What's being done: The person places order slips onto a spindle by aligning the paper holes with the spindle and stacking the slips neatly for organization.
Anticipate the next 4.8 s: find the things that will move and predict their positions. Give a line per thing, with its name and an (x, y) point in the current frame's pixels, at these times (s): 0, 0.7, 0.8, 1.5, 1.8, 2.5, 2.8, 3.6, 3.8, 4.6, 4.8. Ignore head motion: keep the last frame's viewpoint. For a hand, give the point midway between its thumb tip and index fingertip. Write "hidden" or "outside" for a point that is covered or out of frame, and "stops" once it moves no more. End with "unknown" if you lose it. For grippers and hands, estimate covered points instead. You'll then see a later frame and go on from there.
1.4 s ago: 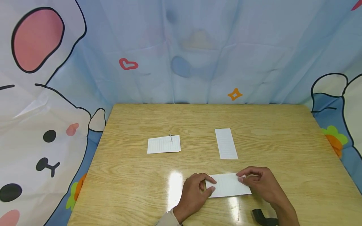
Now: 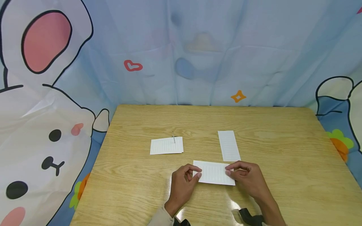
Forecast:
white lined order slip: (214, 173) (206, 166) (204, 164) (193, 153) (188, 148) (173, 138) (169, 135) (163, 131) stops
left hand: (211, 171) (204, 163) (202, 162) (191, 153) (186, 148) (171, 139) (168, 136) (162, 132) stops
right hand: (235, 169) (227, 162) (226, 160) (215, 149) (210, 144) (195, 133) (191, 131) (187, 126) stops

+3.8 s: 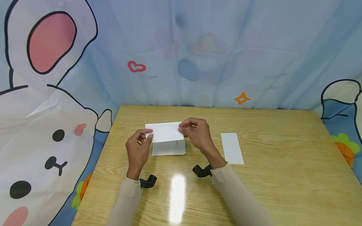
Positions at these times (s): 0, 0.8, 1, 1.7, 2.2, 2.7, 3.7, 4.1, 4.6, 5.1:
white lined order slip: (165, 132) (167, 133) (167, 133) (168, 138) (169, 142) (170, 146) (170, 150) stops
left hand: (164, 132) (165, 133) (166, 133) (167, 138) (169, 142) (170, 145) (170, 148) (172, 145) (179, 144) (191, 148)
right hand: (189, 128) (190, 129) (191, 130) (190, 135) (191, 138) (192, 143) (192, 145) (194, 143) (200, 139) (207, 135)

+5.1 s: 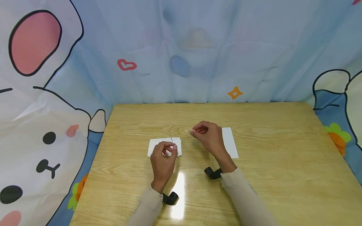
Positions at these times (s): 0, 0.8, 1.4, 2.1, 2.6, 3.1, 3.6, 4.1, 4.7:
left hand: (186, 144) (207, 148) (218, 151) (227, 153) (231, 153) stops
right hand: (201, 131) (213, 129) (219, 130) (231, 129) (233, 129) (233, 129) stops

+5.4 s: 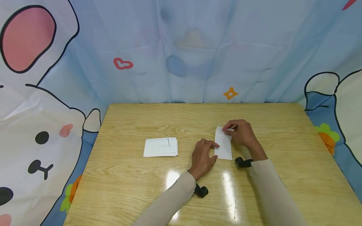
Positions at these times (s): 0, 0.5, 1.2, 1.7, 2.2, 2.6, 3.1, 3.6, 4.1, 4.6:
white lined order slip: (223, 143) (222, 141) (218, 137) (216, 136) (213, 134) (211, 132) (204, 130) (194, 129) (184, 128) (177, 128)
left hand: (227, 150) (226, 148) (218, 141) (213, 137) (211, 135) (207, 134) (200, 132) (190, 131) (181, 130) (174, 130)
right hand: (233, 131) (235, 130) (236, 131) (235, 131) (234, 130) (232, 128) (227, 126) (218, 125) (209, 124) (202, 124)

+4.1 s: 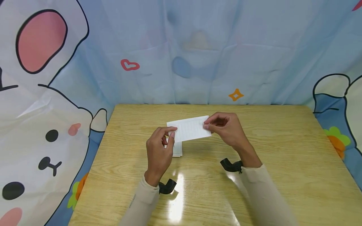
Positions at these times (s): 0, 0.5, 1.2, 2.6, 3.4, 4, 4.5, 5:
white lined order slip: (189, 129) (182, 128) (172, 129) (161, 131) (161, 133) (161, 135) (162, 136) (162, 138)
left hand: (185, 131) (178, 130) (169, 130) (158, 130) (158, 132) (158, 133) (159, 134) (160, 136)
right hand: (214, 125) (207, 125) (197, 126) (185, 129) (185, 131) (185, 133) stops

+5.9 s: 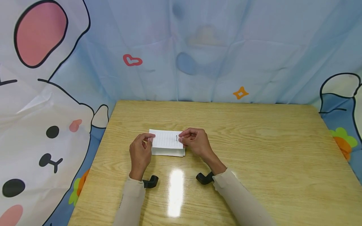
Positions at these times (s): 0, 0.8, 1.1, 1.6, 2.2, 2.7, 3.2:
white lined order slip: (167, 139) (167, 142) (168, 143) (168, 144) (169, 146) stops
left hand: (164, 136) (166, 139) (167, 140) (167, 142) (168, 143) stops
right hand: (189, 138) (189, 140) (189, 141) (189, 142) (190, 143) (191, 143) (193, 144)

